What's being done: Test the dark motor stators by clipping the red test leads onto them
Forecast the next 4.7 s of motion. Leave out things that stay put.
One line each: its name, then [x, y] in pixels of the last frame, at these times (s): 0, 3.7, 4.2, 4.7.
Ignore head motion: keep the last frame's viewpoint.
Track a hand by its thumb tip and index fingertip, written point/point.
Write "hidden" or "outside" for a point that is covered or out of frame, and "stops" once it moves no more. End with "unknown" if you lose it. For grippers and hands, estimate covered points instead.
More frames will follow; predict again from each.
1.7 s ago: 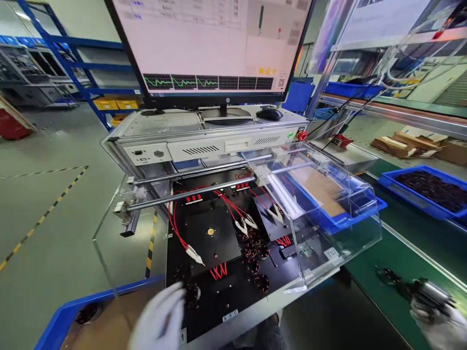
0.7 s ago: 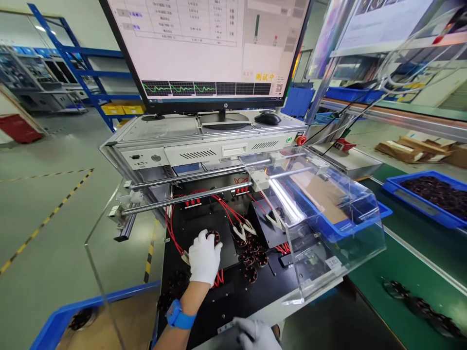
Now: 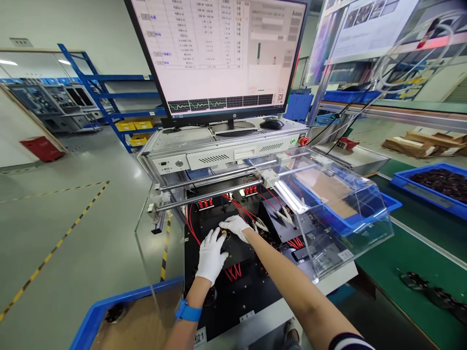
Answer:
right hand: [217, 225]/[224, 227] [246, 218]/[246, 215] [245, 214]/[245, 213] [240, 224]/[245, 211]

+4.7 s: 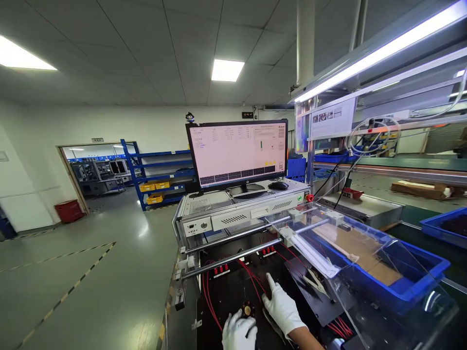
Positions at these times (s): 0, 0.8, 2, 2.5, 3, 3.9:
white test clip with red lead: [269, 318] [269, 309] [260, 305] [259, 306] [260, 306] [261, 318]
left hand: [250, 327]/[257, 322] [255, 325]/[259, 322] [254, 325]/[258, 323] [255, 325]/[258, 322] [255, 325]/[258, 323] [232, 337]/[228, 333]
right hand: [266, 296]/[269, 277] [256, 288]/[261, 290] [261, 276]/[262, 289] [262, 276]/[263, 288] [262, 277]/[263, 286] [263, 286]/[269, 274]

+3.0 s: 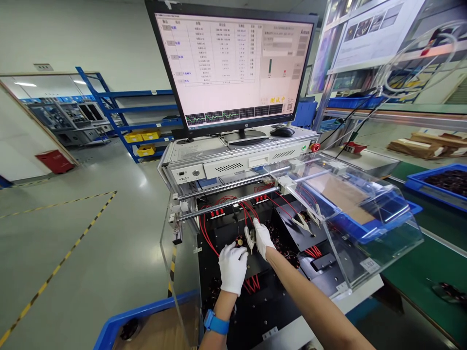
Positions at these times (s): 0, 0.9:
left hand: [245, 252]/[247, 250] [225, 259]/[222, 257]
right hand: [254, 219]/[253, 225] [254, 226]/[260, 216]

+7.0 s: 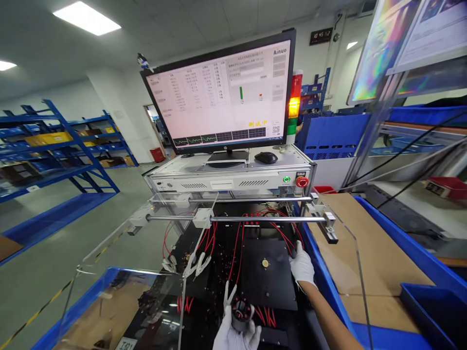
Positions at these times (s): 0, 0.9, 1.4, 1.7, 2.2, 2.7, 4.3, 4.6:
dark motor stator: [242, 312] [266, 263] stops
white test clip with red lead: [293, 255] [292, 268] [284, 265] [284, 268] [284, 268] [283, 269] [275, 271] [275, 271]
left hand: [235, 304]/[246, 302] [256, 273]/[261, 262] [267, 276]/[269, 266] [273, 280]/[280, 278] [277, 278]/[281, 278] [276, 278]/[280, 278] [259, 280]/[263, 275] [246, 289]/[238, 280]
right hand: [292, 256]/[299, 242] [279, 253]/[280, 240] [272, 245]/[275, 240] [273, 244]/[276, 238] [275, 241]/[277, 238] [276, 241]/[278, 237] [293, 248]/[302, 240] [286, 255]/[291, 243]

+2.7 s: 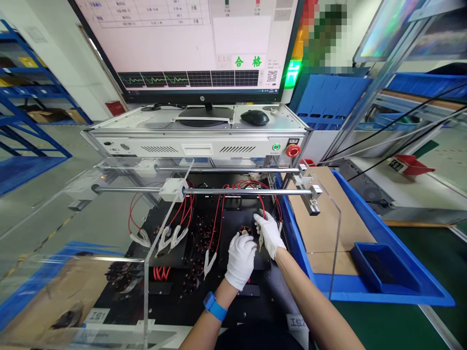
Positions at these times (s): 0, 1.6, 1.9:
left hand: [253, 247]/[257, 246] [236, 250]/[241, 245] [223, 257]/[216, 249]
right hand: [256, 214]/[258, 209] [271, 219]/[280, 211] [265, 226]/[270, 215]

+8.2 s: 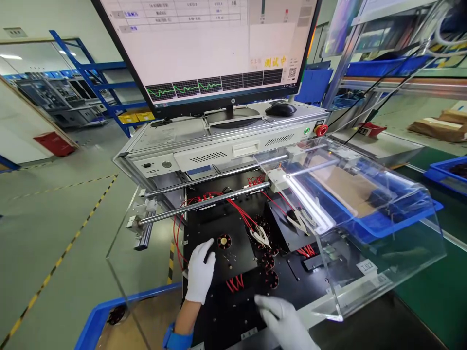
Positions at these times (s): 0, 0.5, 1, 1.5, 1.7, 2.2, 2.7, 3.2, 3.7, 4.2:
white test clip with red lead: [258, 237] [252, 240] [243, 244] [228, 251] [227, 251] [224, 252] [213, 254] stops
white test clip with red lead: [263, 234] hidden hidden hidden hidden hidden hidden [245, 237] [244, 239] [246, 229]
left hand: [214, 252]/[216, 241] [223, 253]/[224, 247] [228, 255]/[231, 251] [230, 256]/[233, 253] [233, 255]/[236, 253] [234, 254]/[236, 253] [231, 253]/[232, 250] [230, 253]/[230, 251] [230, 254]/[230, 252] [193, 271]/[190, 267]
right hand: [264, 311]/[255, 302] [236, 245]/[240, 255] [251, 235]/[255, 220] [226, 229]/[232, 229] [226, 229]/[234, 230] [230, 227]/[234, 229] [245, 231]/[250, 220] [239, 220]/[245, 226] [238, 223]/[243, 228] [236, 228]/[241, 216]

